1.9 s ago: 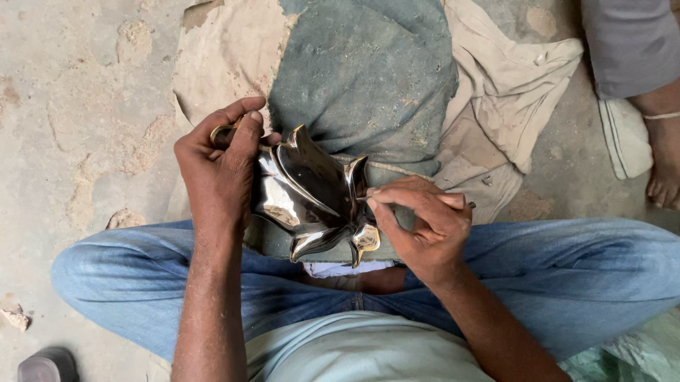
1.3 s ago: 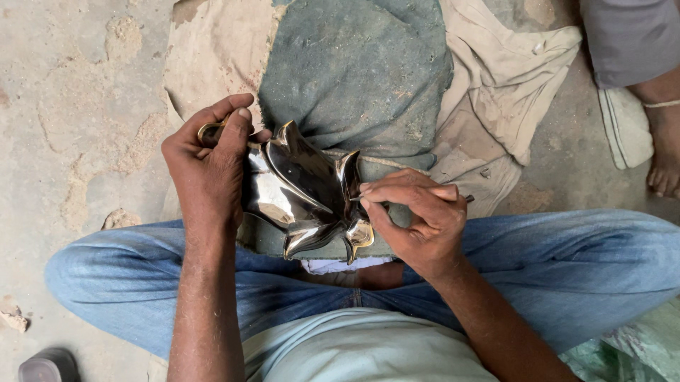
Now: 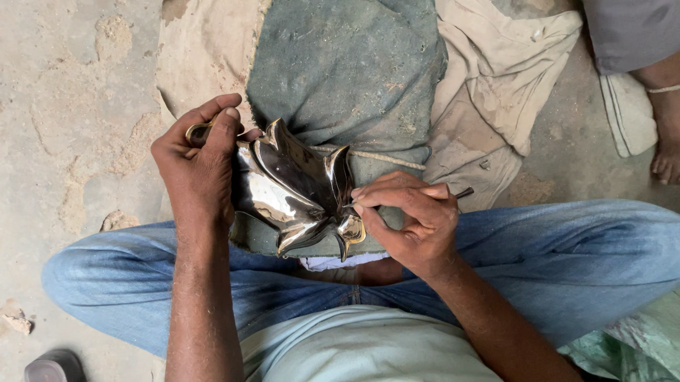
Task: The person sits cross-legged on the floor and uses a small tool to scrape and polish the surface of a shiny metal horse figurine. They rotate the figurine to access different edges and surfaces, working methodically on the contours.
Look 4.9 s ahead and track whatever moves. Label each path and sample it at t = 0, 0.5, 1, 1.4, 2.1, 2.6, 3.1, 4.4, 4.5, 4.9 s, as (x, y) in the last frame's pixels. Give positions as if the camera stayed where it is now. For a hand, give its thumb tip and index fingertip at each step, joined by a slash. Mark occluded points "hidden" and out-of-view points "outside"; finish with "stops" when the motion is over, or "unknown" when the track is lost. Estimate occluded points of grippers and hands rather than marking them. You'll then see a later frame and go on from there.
shiny metal figurine: (288, 188) (290, 190) (282, 240) (305, 246) (309, 239) (301, 238) (296, 242) stops
small metal scraping tool: (359, 203) (361, 207) (398, 180) (414, 188) (360, 205) (332, 206) (319, 208) (315, 239) stops
left hand: (230, 112)/(234, 97) (230, 113)/(235, 98) (200, 264)/(211, 249) (303, 315)/(293, 303) (311, 292)/(267, 244) (290, 293)/(248, 244) (283, 295)/(243, 248) (278, 300)/(237, 254) stops
right hand: (359, 207)/(363, 202) (365, 214)/(370, 212) (398, 183)/(403, 170) (416, 189)/(420, 179) (354, 217)/(363, 204) (333, 213)/(334, 203) (320, 214)/(320, 203) (321, 244)/(319, 238) (318, 244)/(314, 237) (316, 245)/(312, 237)

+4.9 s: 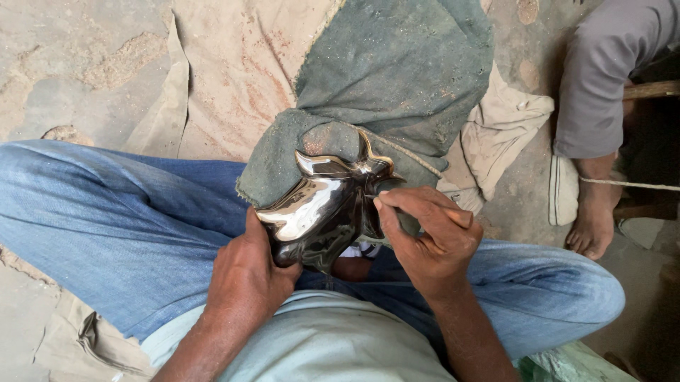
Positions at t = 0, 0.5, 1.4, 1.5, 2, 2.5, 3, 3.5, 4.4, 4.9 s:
small metal scraping tool: (380, 197) (378, 204) (377, 221) (377, 222) (374, 234) (377, 244) (415, 185) (418, 176) (407, 199) (396, 200)
left hand: (292, 264)/(254, 203) (292, 263)/(256, 199) (290, 263)/(264, 210) (292, 261)/(265, 209) (290, 264)/(262, 213) (292, 263)/(266, 211) (311, 258)/(288, 208) (309, 257)/(286, 201) (305, 260)/(280, 201) (299, 259)/(275, 207)
right hand: (379, 205)/(387, 194) (378, 212)/(382, 204) (376, 227)/(380, 224) (376, 228)/(379, 226) (374, 239)/(380, 238) (378, 246)/(386, 246) (414, 188)/(425, 177) (414, 183)/(423, 172) (406, 204)/(415, 196) (394, 206)/(404, 198)

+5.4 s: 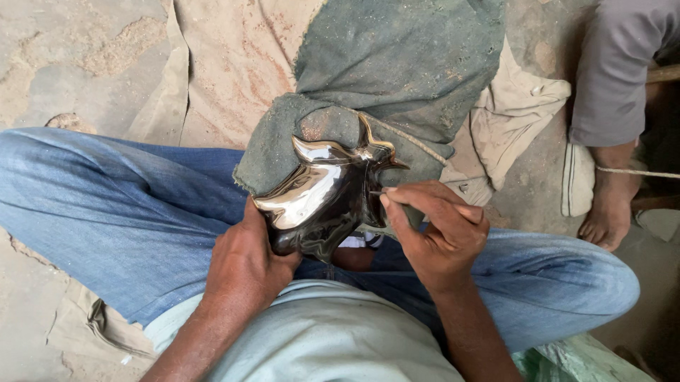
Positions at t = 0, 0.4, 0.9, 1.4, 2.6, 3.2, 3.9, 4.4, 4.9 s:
shiny metal figurine: (328, 195) (327, 196) (326, 197) (325, 198) (340, 194) (361, 164) (387, 159) (388, 184) (442, 203)
small metal scraping tool: (385, 194) (383, 210) (382, 210) (381, 221) (426, 225) (453, 282) (455, 207) (474, 242) (459, 234)
left hand: (291, 250)/(265, 189) (291, 249)/(264, 192) (291, 249)/(263, 190) (290, 251)/(265, 197) (312, 254)/(298, 219) (297, 185)/(279, 150) (344, 206)/(352, 200) (360, 253)/(354, 243) (486, 123)/(463, 79)
right hand: (385, 199)/(394, 191) (383, 211)/(392, 206) (383, 215)/(390, 208) (379, 224)/(388, 223) (438, 227)/(440, 221) (454, 294)/(462, 287) (462, 211)/(470, 203) (476, 247)/(490, 236) (472, 238)/(476, 229)

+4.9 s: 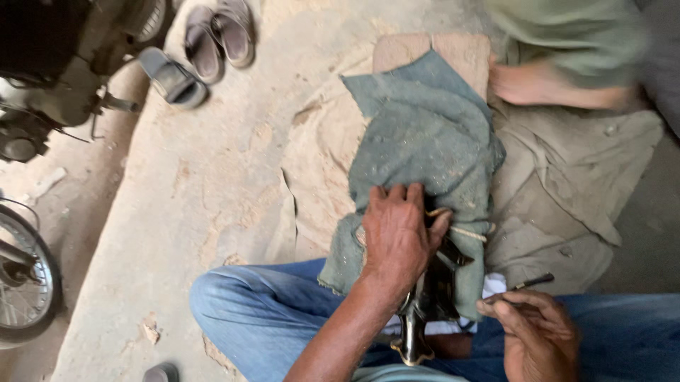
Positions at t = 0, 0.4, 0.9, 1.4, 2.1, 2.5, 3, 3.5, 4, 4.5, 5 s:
shiny metal figurine: (431, 278) (431, 264) (431, 231) (434, 174) (426, 178) (429, 179) (428, 182) (426, 181) (423, 183) (414, 186) (414, 189)
small metal scraping tool: (493, 302) (495, 290) (527, 273) (497, 214) (449, 226) (449, 224) (447, 225) (447, 237) (449, 240) (434, 231) (432, 235)
left hand: (446, 216)/(419, 194) (422, 199)/(402, 203) (418, 166)/(393, 188) (454, 109)/(460, 100) (437, 120)/(443, 113) (438, 121)/(445, 114) (437, 122)/(442, 114) (435, 125)/(440, 117) (432, 123)/(438, 117) (418, 125)/(429, 119) (417, 128)/(428, 124)
right hand: (506, 305)/(508, 295) (503, 296)/(506, 287) (531, 279)/(536, 264) (488, 222)/(497, 205) (453, 230)/(460, 224) (453, 229)/(458, 222) (450, 230)/(456, 224) (452, 241)/(457, 232) (451, 241)/(456, 233) (437, 236)/(443, 228) (434, 239)/(440, 232)

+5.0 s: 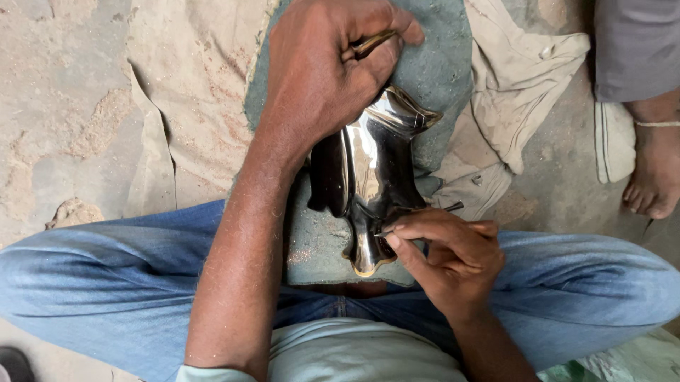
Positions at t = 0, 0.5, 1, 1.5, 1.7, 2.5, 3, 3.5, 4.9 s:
shiny metal figurine: (368, 161) (364, 164) (310, 215) (298, 294) (298, 307) (296, 313) (291, 307) (289, 303) (320, 362)
small metal scraping tool: (389, 233) (389, 251) (443, 226) (427, 275) (421, 280) (413, 287) (417, 293) (418, 297) (436, 261)
left hand: (384, 41)/(406, 35) (384, 42)/(403, 34) (269, 143)/(207, 68) (287, 314)/(235, 253) (290, 326)/(239, 271) (290, 336)/(240, 278) (282, 331)/(230, 275) (275, 323)/(227, 272) outside/(270, 368)
right hand: (392, 238)/(403, 232) (392, 251)/(403, 248) (453, 232)/(459, 221) (428, 284)/(441, 279) (419, 286)/(431, 280) (416, 292)/(421, 285) (418, 302)/(422, 299) (415, 302)/(424, 306) (431, 265)/(442, 257)

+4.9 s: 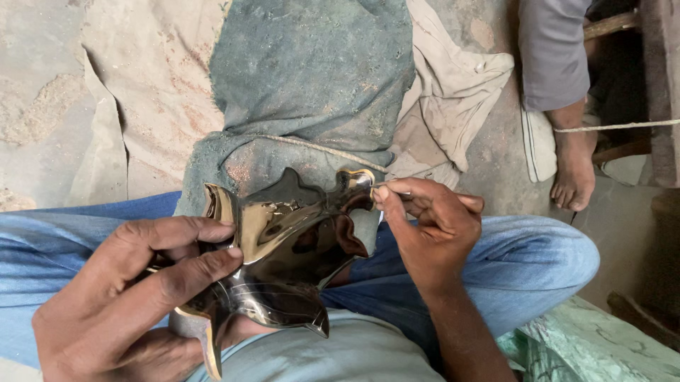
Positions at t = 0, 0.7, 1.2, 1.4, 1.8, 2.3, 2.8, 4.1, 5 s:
shiny metal figurine: (282, 249) (278, 247) (293, 251) (301, 256) (303, 254) (301, 251) (296, 251) (311, 266) (319, 264)
small metal scraping tool: (387, 187) (384, 200) (405, 212) (410, 205) (393, 204) (394, 204) (397, 215) (395, 204) (397, 216)
left hand: (270, 315)/(233, 249) (257, 312)/(224, 246) (259, 356)/(269, 319) (243, 366)/(277, 332) (242, 363)/(275, 331) (235, 363)/(274, 332) (235, 357)/(267, 321) (299, 334)/(290, 314) (304, 339)/(304, 301)
right hand: (383, 192)/(391, 182) (381, 207)/(393, 201) (407, 218)/(420, 212) (401, 210)/(413, 196) (392, 210)/(397, 206) (393, 211)/(397, 205) (396, 220)/(403, 219) (395, 210)/(405, 203) (393, 223)/(406, 222)

